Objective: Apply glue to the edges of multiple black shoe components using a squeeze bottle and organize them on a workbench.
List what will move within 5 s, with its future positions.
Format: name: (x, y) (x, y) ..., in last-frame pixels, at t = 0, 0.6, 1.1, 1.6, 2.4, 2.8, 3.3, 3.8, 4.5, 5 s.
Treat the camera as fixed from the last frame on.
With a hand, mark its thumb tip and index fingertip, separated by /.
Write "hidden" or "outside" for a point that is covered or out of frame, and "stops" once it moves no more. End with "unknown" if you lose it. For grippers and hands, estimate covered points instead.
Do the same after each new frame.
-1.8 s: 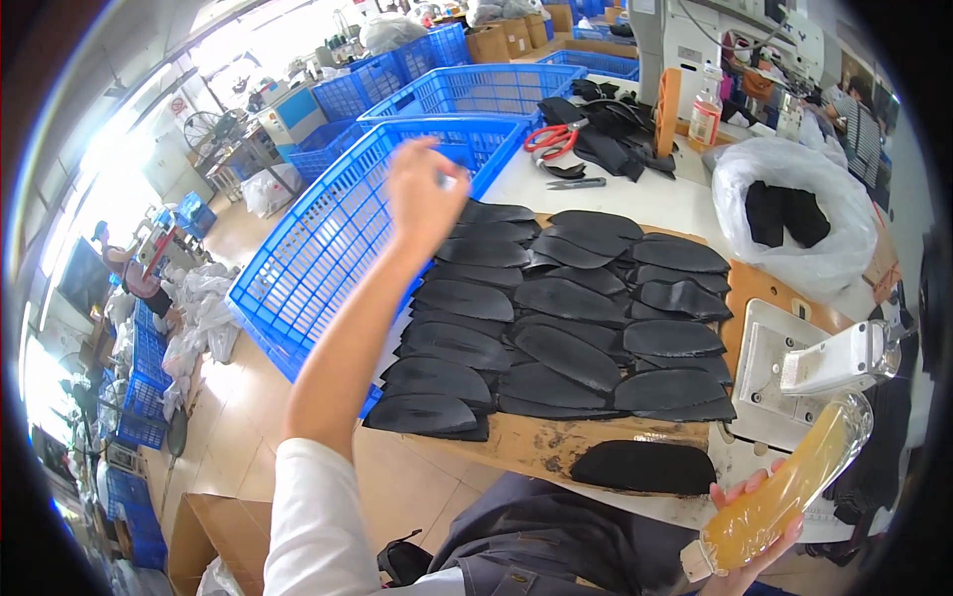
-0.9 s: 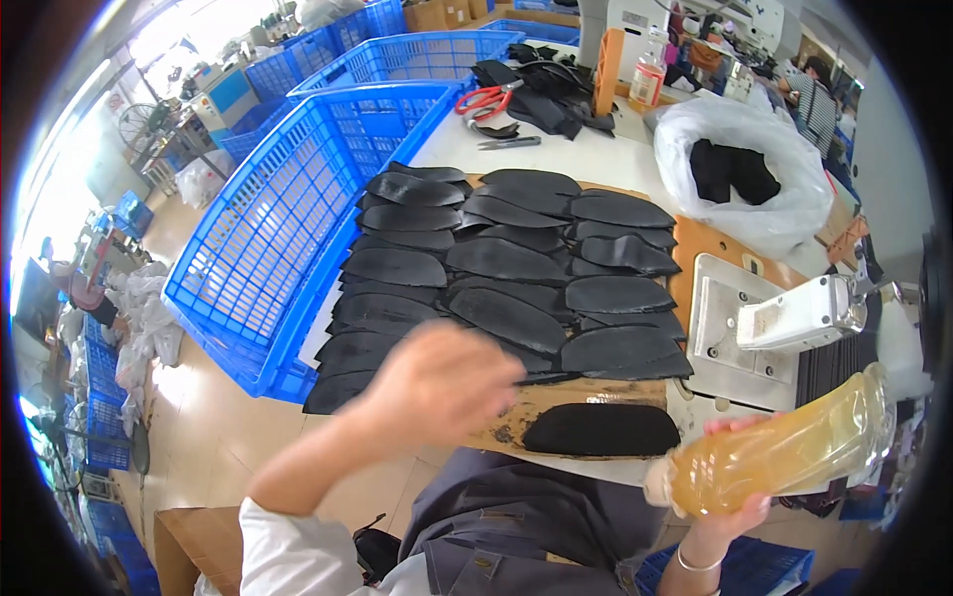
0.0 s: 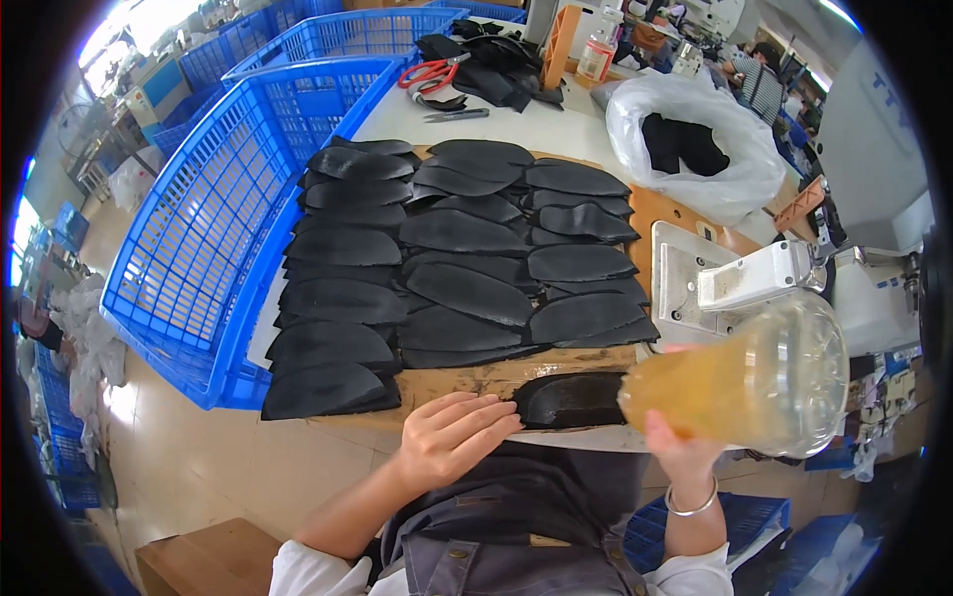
clear squeeze bottle of yellow glue: (737, 384) (667, 455) (786, 423) (750, 417) (715, 403) (718, 398) (728, 406) (751, 406) (636, 411) (768, 408)
black oval shoe piece: (578, 399) (578, 399) (578, 399) (624, 403) (627, 370) (289, 135) (347, 217) stops
left hand: (505, 428)/(510, 419) (512, 433)/(521, 418) (562, 442)/(542, 419) (617, 429)/(633, 376) (609, 382)/(597, 372) (296, 167)/(282, 171) (357, 235)/(337, 229) (449, 364)/(441, 333) (498, 433)/(510, 418) (491, 424)/(506, 416)
right hand: (626, 418)/(676, 354) (574, 460)/(637, 367) (754, 431)/(778, 389) (764, 435)/(742, 391) (745, 423)/(696, 374) (747, 413)/(703, 368) (758, 424)/(716, 377) (766, 440)/(741, 364) (563, 423)/(598, 347) (693, 431)/(745, 366)

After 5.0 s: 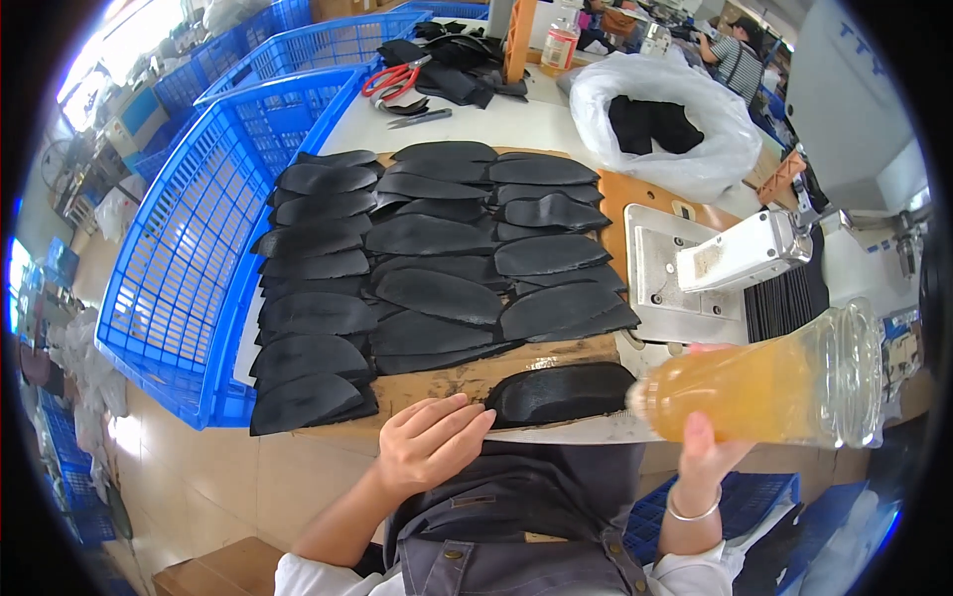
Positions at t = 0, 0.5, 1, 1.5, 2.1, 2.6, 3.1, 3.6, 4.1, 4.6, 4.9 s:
clear squeeze bottle of yellow glue: (759, 389) (714, 418) (767, 397) (750, 393) (717, 387) (719, 384) (717, 390) (691, 382) (653, 378) (762, 371) (671, 425)
black oval shoe piece: (561, 395) (561, 395) (561, 395) (632, 381) (579, 365) (306, 255) (315, 285) stops
left hand: (475, 424)/(487, 415) (467, 426)/(479, 417) (603, 433)/(620, 373) (602, 427)/(605, 388) (570, 368)/(552, 363) (309, 269)/(297, 268) (331, 304)/(303, 277) (476, 436)/(493, 415) (475, 439)/(491, 419) (478, 433)/(492, 416) (469, 436)/(484, 419)
right hand: (679, 418)/(732, 345) (601, 436)/(649, 348) (774, 420)/(757, 367) (761, 421)/(735, 365) (750, 408)/(700, 357) (750, 401)/(705, 349) (748, 406)/(702, 357) (588, 455)/(632, 321) (520, 433)/(558, 340) (688, 396)/(743, 347) (531, 469)/(575, 352)

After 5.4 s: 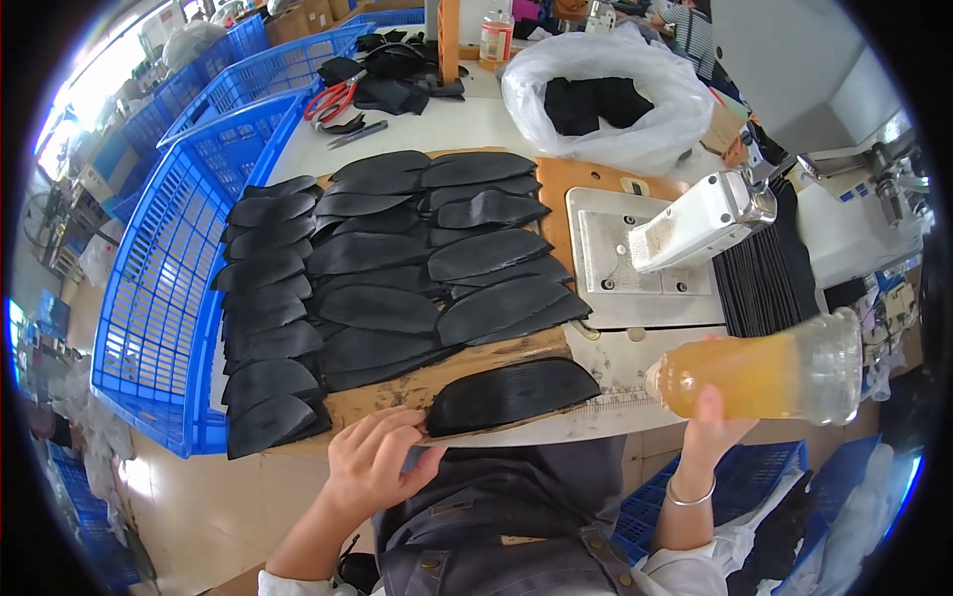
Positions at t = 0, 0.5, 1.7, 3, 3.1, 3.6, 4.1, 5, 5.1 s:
clear squeeze bottle of yellow glue: (759, 375) (715, 379) (677, 381) (670, 383) (667, 384) (596, 386) (582, 415) (655, 422) (674, 410)
black oval shoe piece: (512, 395) (554, 386) (565, 378) (272, 349) (275, 357) (263, 357) stops
left hand: (429, 441)/(423, 432) (569, 430)/(586, 376) (567, 399)/(560, 393) (282, 375)/(269, 372) (281, 377)/(261, 371) (424, 447)/(435, 419) (427, 448)/(440, 428) (423, 443)/(432, 429) (421, 442)/(429, 431)
right hand: (716, 390)/(733, 336) (734, 402)/(702, 349) (710, 412)/(652, 352) (708, 407)/(652, 340) (703, 409)/(647, 342) (492, 467)/(531, 327) (461, 446)/(472, 348) (529, 439)/(565, 353) (561, 426)/(603, 346)

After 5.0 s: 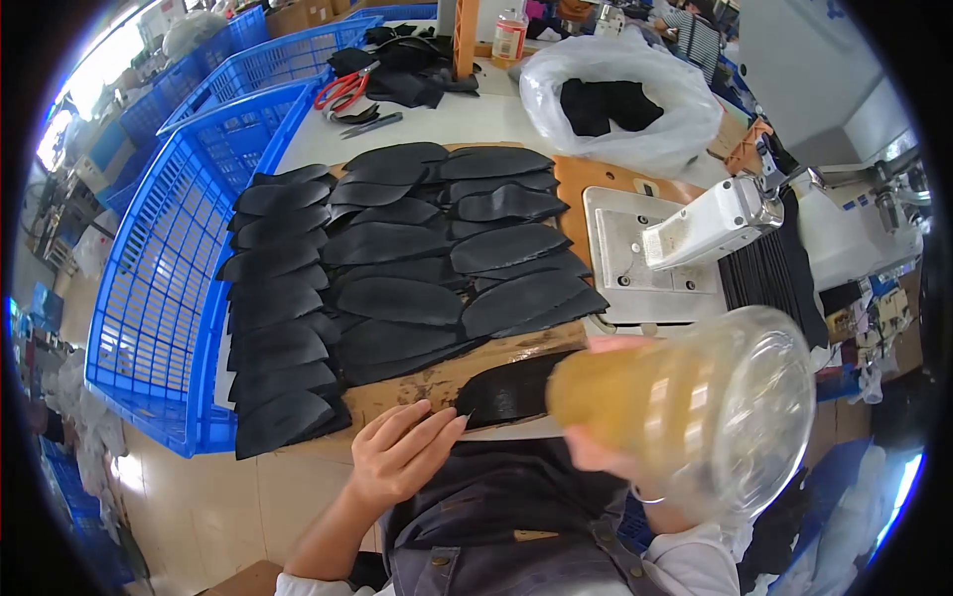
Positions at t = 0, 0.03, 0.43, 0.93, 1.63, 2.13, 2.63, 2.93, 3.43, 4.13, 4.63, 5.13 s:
clear squeeze bottle of yellow glue: (685, 408) (700, 398) (745, 371) (725, 366) (718, 367) (713, 368) (687, 363) (692, 356) (699, 360) (613, 400) (737, 336) (625, 452)
black oval shoe piece: (514, 390) (514, 390) (514, 390) (514, 390) (528, 386) (537, 386) (451, 351) (232, 344) (310, 375) (281, 376) stops
left hand: (447, 435)/(458, 421) (445, 434)/(455, 422) (499, 431)/(470, 428) (592, 405)/(611, 344) (592, 405)/(599, 379) (595, 391)/(584, 371) (418, 369)/(386, 364) (232, 374)/(216, 384) (322, 397)/(290, 396) (461, 439)/(469, 420) (461, 433)/(468, 422) (459, 430)/(464, 420)
right hand: (564, 428)/(604, 343) (592, 415)/(636, 338) (753, 387)/(738, 340) (748, 387)/(713, 338) unknown

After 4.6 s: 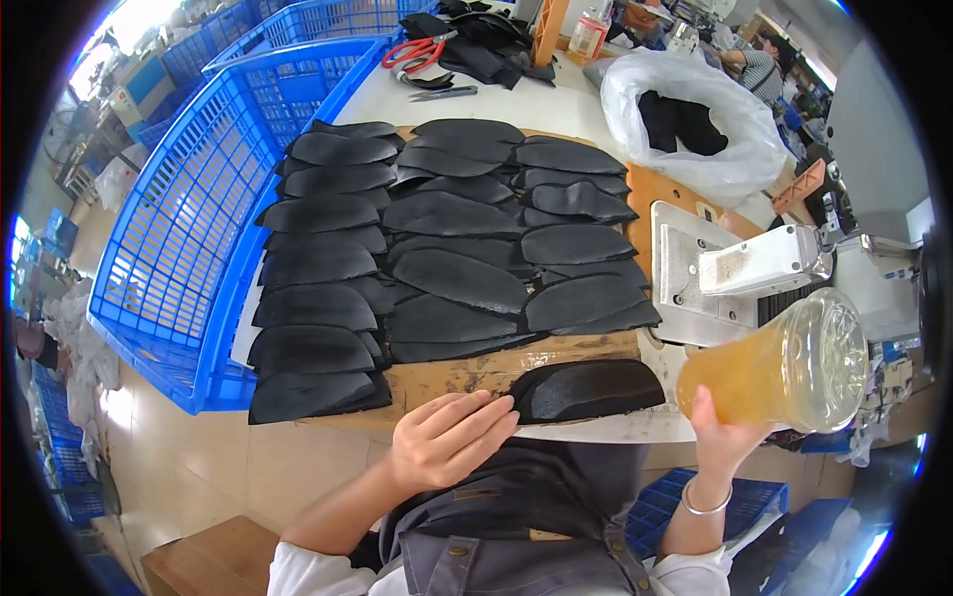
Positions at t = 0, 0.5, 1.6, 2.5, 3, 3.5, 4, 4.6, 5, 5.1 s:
clear squeeze bottle of yellow glue: (774, 370) (665, 464) (750, 390) (717, 385) (716, 382) (715, 382) (742, 377) (675, 411) (763, 380) (784, 390)
black oval shoe piece: (587, 390) (587, 390) (658, 377) (398, 84) (489, 143) (470, 136) stops
left hand: (498, 426)/(509, 416) (497, 423)/(507, 414) (612, 425)/(632, 391) (399, 62)/(370, 70) (487, 144)/(476, 137) (505, 147)/(483, 120) (503, 429)/(517, 413) (508, 430)/(518, 413) stops
right hand: (696, 395)/(750, 345) (576, 452)/(608, 366) (769, 412)/(746, 358) (738, 418)/(698, 359) (744, 408)/(695, 359) (742, 414)/(695, 358) (732, 428)/(719, 330) (544, 449)/(579, 350) (686, 398)/(746, 338) (713, 407)/(772, 347)

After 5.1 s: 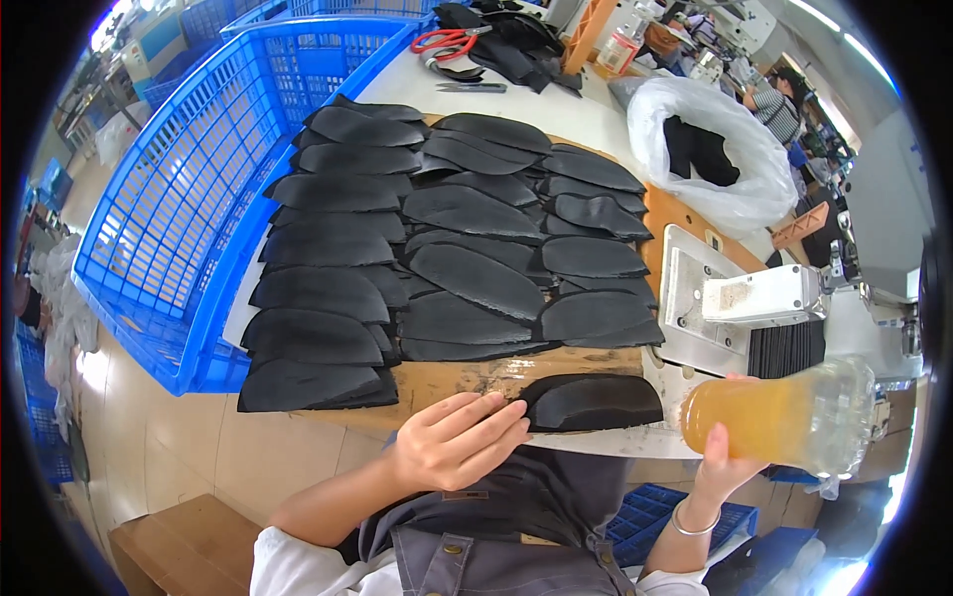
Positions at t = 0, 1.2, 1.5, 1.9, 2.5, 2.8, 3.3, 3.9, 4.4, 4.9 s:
clear squeeze bottle of yellow glue: (779, 419) (738, 410) (740, 408) (736, 416) (712, 407) (709, 406) (710, 404) (721, 408) (710, 409) (693, 414)
black oval shoe piece: (591, 402) (591, 402) (591, 402) (601, 401) (565, 336) (447, 75) (503, 186) (482, 174) stops
left hand: (513, 431)/(517, 423) (622, 433)/(647, 381) (620, 420)/(636, 377) (626, 431)/(634, 405) (583, 328)/(577, 319) (462, 92)/(453, 86) (503, 203)/(505, 192) (516, 279)/(518, 261) (508, 434)/(516, 423) (515, 432)/(519, 424)
right hand: (713, 429)/(770, 378) (749, 425)/(732, 385) (753, 425)/(732, 382) (751, 449)/(726, 385) (730, 444)/(692, 381) (730, 439)/(691, 380) (735, 431)/(690, 379) (744, 436)/(705, 377) (600, 471)/(661, 345) (568, 441)/(617, 358)

